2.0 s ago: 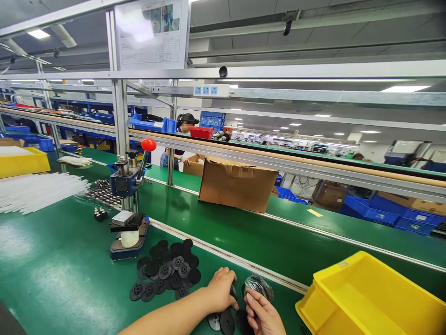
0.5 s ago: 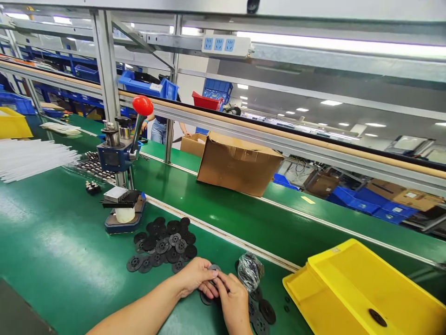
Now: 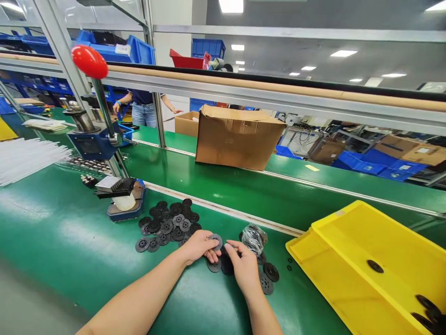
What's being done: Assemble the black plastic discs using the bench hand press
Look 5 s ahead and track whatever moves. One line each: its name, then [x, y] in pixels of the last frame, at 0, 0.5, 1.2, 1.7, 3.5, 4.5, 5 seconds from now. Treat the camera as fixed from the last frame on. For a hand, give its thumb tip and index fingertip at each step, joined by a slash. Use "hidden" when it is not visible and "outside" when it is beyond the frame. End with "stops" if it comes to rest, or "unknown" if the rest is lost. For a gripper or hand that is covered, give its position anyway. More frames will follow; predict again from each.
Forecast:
left hand: [221, 242]/[220, 246] [218, 232]/[216, 238] [222, 238]/[223, 245] [219, 237]/[218, 240] [219, 233]/[215, 232] [220, 236]/[218, 239] [222, 239]/[222, 245]

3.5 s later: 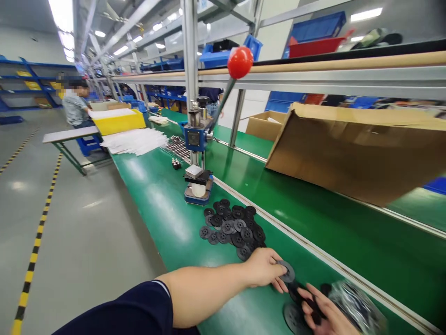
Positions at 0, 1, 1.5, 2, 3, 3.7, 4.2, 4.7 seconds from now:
black plastic disc: [285, 272] [290, 280] [288, 282] [275, 256] hidden hidden hidden hidden
black plastic disc: hidden hidden [288, 272] [288, 272] hidden [289, 281] [291, 288] [292, 286]
left hand: [293, 269]/[284, 263] [297, 276]/[290, 276] [301, 282]/[296, 288] [284, 259]/[280, 259] [280, 280]/[286, 276] [295, 281]/[292, 277] [305, 291]/[299, 293] [303, 290]/[297, 286]

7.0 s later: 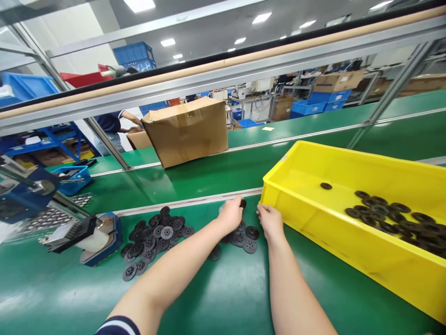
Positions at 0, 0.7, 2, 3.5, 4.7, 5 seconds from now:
black plastic disc: [241, 204] [214, 217] [197, 234] [172, 223] hidden hidden
black plastic disc: [214, 252] [214, 252] [214, 252] [214, 252] [205, 233] [202, 235]
left hand: [241, 210]/[244, 204] [214, 215]/[215, 215] [196, 228]/[201, 230] [175, 224]/[176, 218] [199, 229]/[199, 233] [198, 230]/[201, 233]
right hand: [259, 200]/[258, 205] [250, 201]/[250, 203] [200, 233]/[203, 231] [205, 224]/[208, 227] [203, 232]/[207, 229] [198, 236]/[200, 234]

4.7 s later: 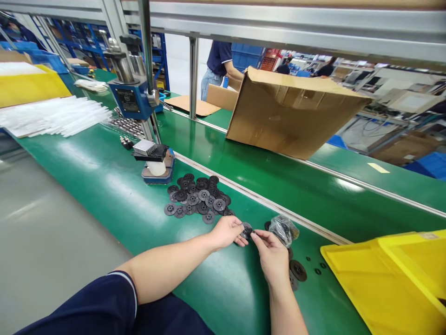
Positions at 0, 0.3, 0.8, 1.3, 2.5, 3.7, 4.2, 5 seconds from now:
black plastic disc: [247, 231] [244, 231] [246, 231] [236, 219] hidden hidden hidden hidden
black plastic disc: hidden hidden hidden hidden hidden [245, 232] [239, 224] hidden
left hand: [249, 227]/[245, 228] [250, 228]/[248, 230] [253, 232]/[248, 231] [243, 219]/[238, 218] [261, 249]/[266, 235] [253, 231]/[252, 232] [249, 225]/[244, 224] [268, 241]/[280, 231]
right hand: [253, 233]/[254, 231] [248, 234]/[246, 231] [247, 234]/[249, 234] [328, 252]/[333, 256] [295, 242]/[291, 234] [249, 234]/[245, 226] [255, 235]/[254, 228] [296, 236]/[297, 232]

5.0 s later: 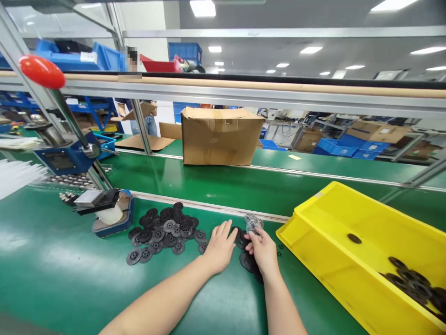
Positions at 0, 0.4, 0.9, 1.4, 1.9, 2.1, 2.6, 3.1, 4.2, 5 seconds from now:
black plastic disc: [236, 234] [224, 236] [215, 247] [213, 245] [213, 246] [211, 243] [201, 233] hidden hidden hidden
left hand: [232, 245]/[238, 231] [224, 243]/[229, 236] [219, 240]/[217, 240] [216, 239]/[215, 238] [217, 243]/[215, 238] [216, 240]/[213, 236] [201, 235]/[206, 228] [242, 250]/[246, 235] [216, 240]/[214, 242] [216, 240]/[213, 238]
right hand: [249, 230]/[253, 227] [249, 230]/[247, 231] [229, 237]/[228, 237] [216, 246]/[211, 247] [222, 243]/[221, 243] [244, 236]/[243, 234] [261, 231]/[257, 223] [255, 232]/[260, 224] [257, 233]/[257, 232] [237, 235]/[237, 236]

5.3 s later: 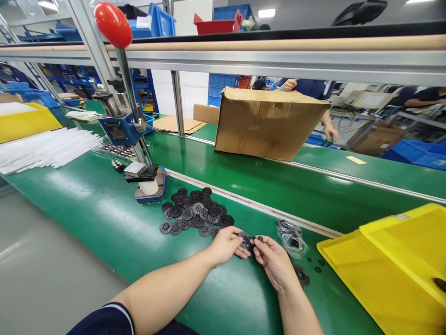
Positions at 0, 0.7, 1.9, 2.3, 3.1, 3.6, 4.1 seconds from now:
black plastic disc: [243, 241] [241, 242] [234, 231] [231, 226] [231, 229] hidden hidden
black plastic disc: [260, 253] [260, 253] [260, 253] [260, 253] [253, 250] [246, 241] [244, 235]
left hand: [248, 237]/[244, 235] [248, 239]/[246, 237] [240, 231]/[236, 227] [236, 228]/[236, 225] [262, 257]/[255, 245] [252, 234]/[249, 231] [251, 233]/[246, 232]
right hand: [255, 240]/[255, 240] [245, 243]/[243, 239] [271, 243]/[269, 237] [282, 237]/[276, 237] [273, 240]/[272, 237] [250, 240]/[245, 236] [258, 241]/[258, 238]

